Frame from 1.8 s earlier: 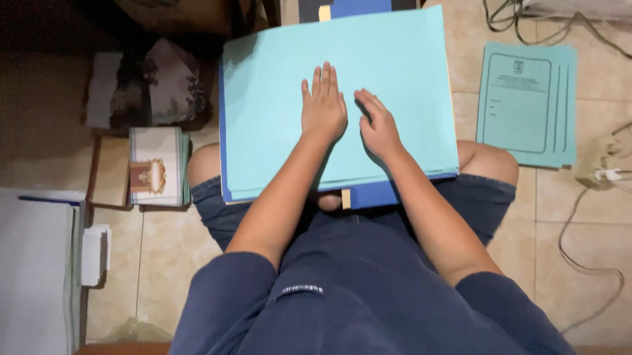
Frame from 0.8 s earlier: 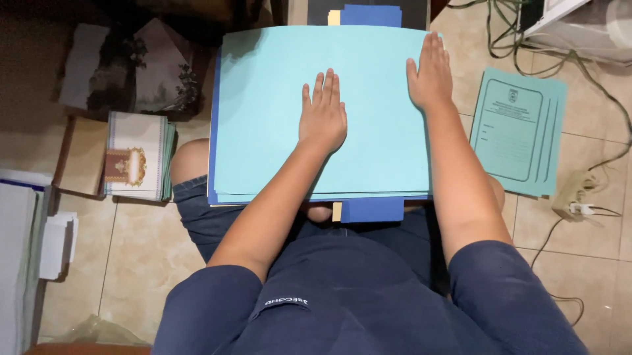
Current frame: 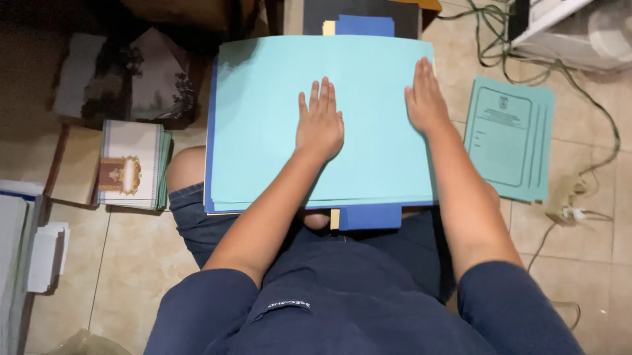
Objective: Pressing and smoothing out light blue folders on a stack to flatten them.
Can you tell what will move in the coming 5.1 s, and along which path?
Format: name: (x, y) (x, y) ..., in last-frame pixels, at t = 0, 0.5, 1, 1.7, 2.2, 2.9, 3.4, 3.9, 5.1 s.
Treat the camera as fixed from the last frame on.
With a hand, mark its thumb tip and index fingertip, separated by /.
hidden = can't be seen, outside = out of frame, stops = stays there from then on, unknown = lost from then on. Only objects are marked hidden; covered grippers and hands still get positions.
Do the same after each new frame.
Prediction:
left hand: (338, 114)/(326, 86) (333, 112)/(326, 86) (309, 106)/(301, 78) (307, 101)/(302, 75) (337, 122)/(335, 96) (348, 120)/(340, 93) (346, 111)/(338, 81) (320, 97)/(316, 74) (317, 99)/(312, 76)
right hand: (410, 87)/(421, 62) (410, 124)/(424, 97) (318, 94)/(325, 65) (323, 162)/(327, 131) (424, 89)/(442, 69) (412, 117)/(428, 96) (414, 120)/(433, 98) (336, 173)/(340, 140) (316, 77)/(324, 47)

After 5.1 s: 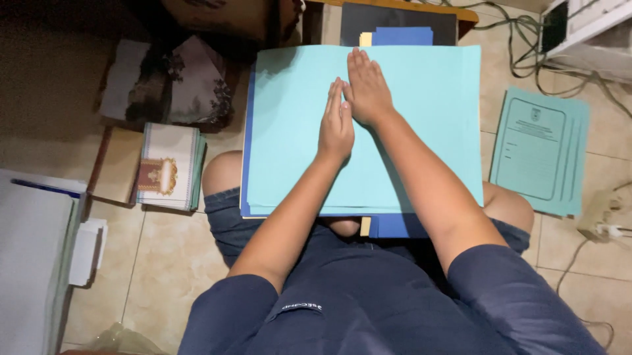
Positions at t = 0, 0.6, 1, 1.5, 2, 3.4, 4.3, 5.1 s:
left hand: (346, 104)/(341, 82) (345, 110)/(347, 88) (366, 174)/(362, 145) (368, 94)/(357, 65) (338, 114)/(334, 87) (379, 65)/(363, 42) (369, 69)/(359, 42) (346, 104)/(341, 76)
right hand: (343, 82)/(352, 54) (399, 126)/(409, 101) (403, 124)/(414, 100) (407, 129)/(420, 102) (350, 176)/(355, 143) (437, 131)/(450, 109) (438, 134)/(454, 110) (357, 151)/(358, 121)

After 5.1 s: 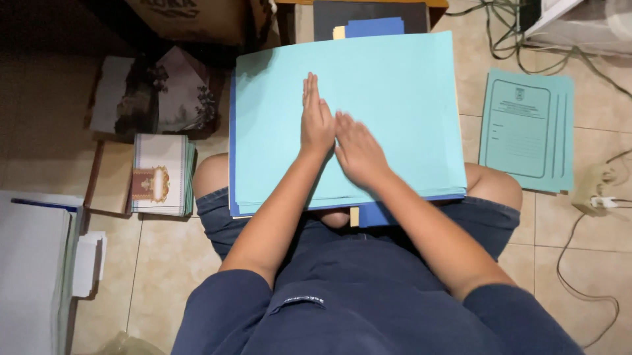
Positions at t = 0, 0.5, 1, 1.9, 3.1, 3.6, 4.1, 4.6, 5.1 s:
light blue folder with printed cover: (516, 128) (516, 128) (516, 128) (516, 128) (518, 137) (533, 111) (408, 120) (410, 123) (398, 119)
left hand: (321, 103)/(314, 76) (331, 109)/(324, 86) (341, 67)/(333, 44) (351, 66)/(337, 45) (343, 103)/(337, 82) (345, 111)/(339, 90) (346, 106)/(339, 87) (345, 109)/(341, 89) (350, 123)/(342, 100)
right hand: (336, 147)/(335, 119) (353, 96)/(360, 69) (411, 117)/(424, 94) (409, 118)/(422, 96) (476, 161)/(499, 152) (539, 129)/(531, 130) (448, 131)/(462, 123) (465, 157)/(469, 153) (451, 158)/(455, 140)

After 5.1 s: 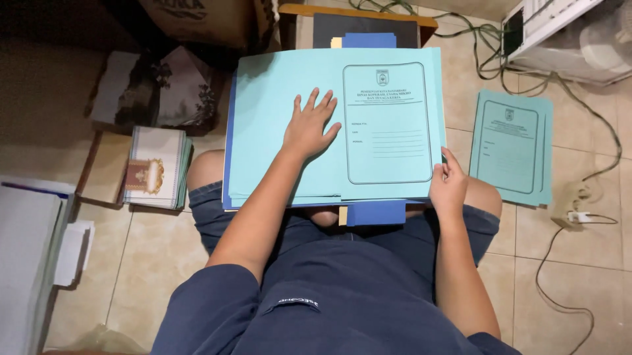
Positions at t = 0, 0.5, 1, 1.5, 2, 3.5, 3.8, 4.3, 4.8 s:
light blue folder with printed cover: (388, 123) (384, 121) (383, 120) (388, 115) (340, 125) (355, 125) (350, 121) (344, 120) (338, 120)
left hand: (340, 125)/(334, 100) (344, 129)/(338, 103) (344, 128)/(337, 103) (347, 126)/(340, 102) (316, 106)/(321, 96) (343, 127)/(341, 104) (350, 82)/(342, 59) (344, 109)/(342, 87) (346, 109)/(344, 87)
right hand: (438, 165)/(442, 148) (435, 162)/(440, 142) (417, 160)/(432, 142) (427, 140)/(411, 130) (343, 157)/(341, 132) (362, 131)/(373, 111) (363, 134)/(374, 112) (380, 129)/(396, 109) (425, 167)/(427, 142)

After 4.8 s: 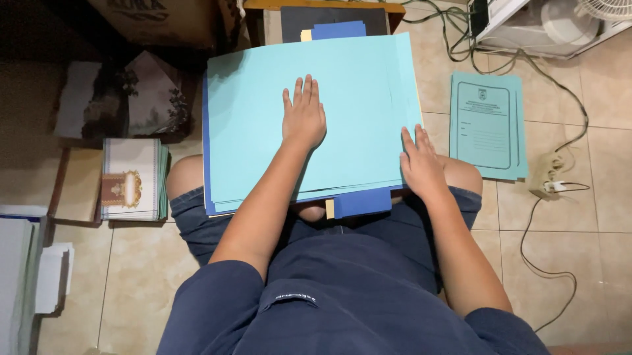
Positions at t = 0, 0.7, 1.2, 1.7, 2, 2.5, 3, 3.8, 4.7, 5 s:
left hand: (319, 105)/(314, 84) (318, 103)/(313, 82) (317, 103)/(313, 81) (323, 105)/(312, 83) (330, 109)/(314, 84) (327, 110)/(311, 83) (330, 115)/(310, 87) (329, 108)/(310, 83) (323, 112)/(313, 89) (326, 170)/(321, 142)
right hand: (404, 154)/(403, 129) (389, 110)/(406, 96) (410, 91)/(415, 84) (392, 136)/(401, 114) (382, 103)/(394, 79) (386, 93)/(399, 69) (387, 114)/(403, 90) (394, 151)/(402, 127) (378, 112)/(397, 93) (378, 114)/(398, 96)

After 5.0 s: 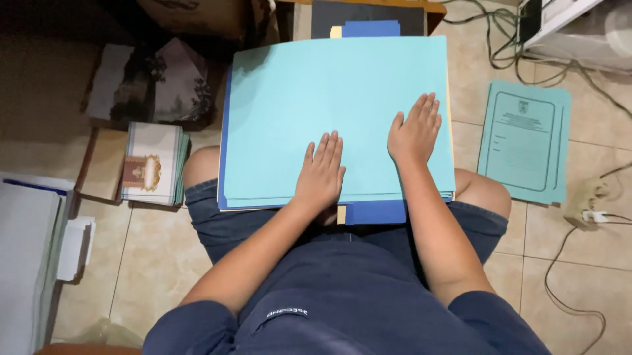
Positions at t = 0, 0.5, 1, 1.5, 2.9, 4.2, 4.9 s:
left hand: (343, 167)/(340, 139) (336, 69)/(321, 43) (322, 105)/(322, 80) (316, 100)/(313, 73) (340, 75)/(326, 49) (327, 96)/(324, 74) (308, 92)/(307, 72)
right hand: (401, 114)/(424, 96) (397, 118)/(424, 97) (355, 146)/(362, 113) (316, 72)/(321, 46) (401, 101)/(420, 78) (377, 112)/(393, 84) (321, 105)/(317, 80)

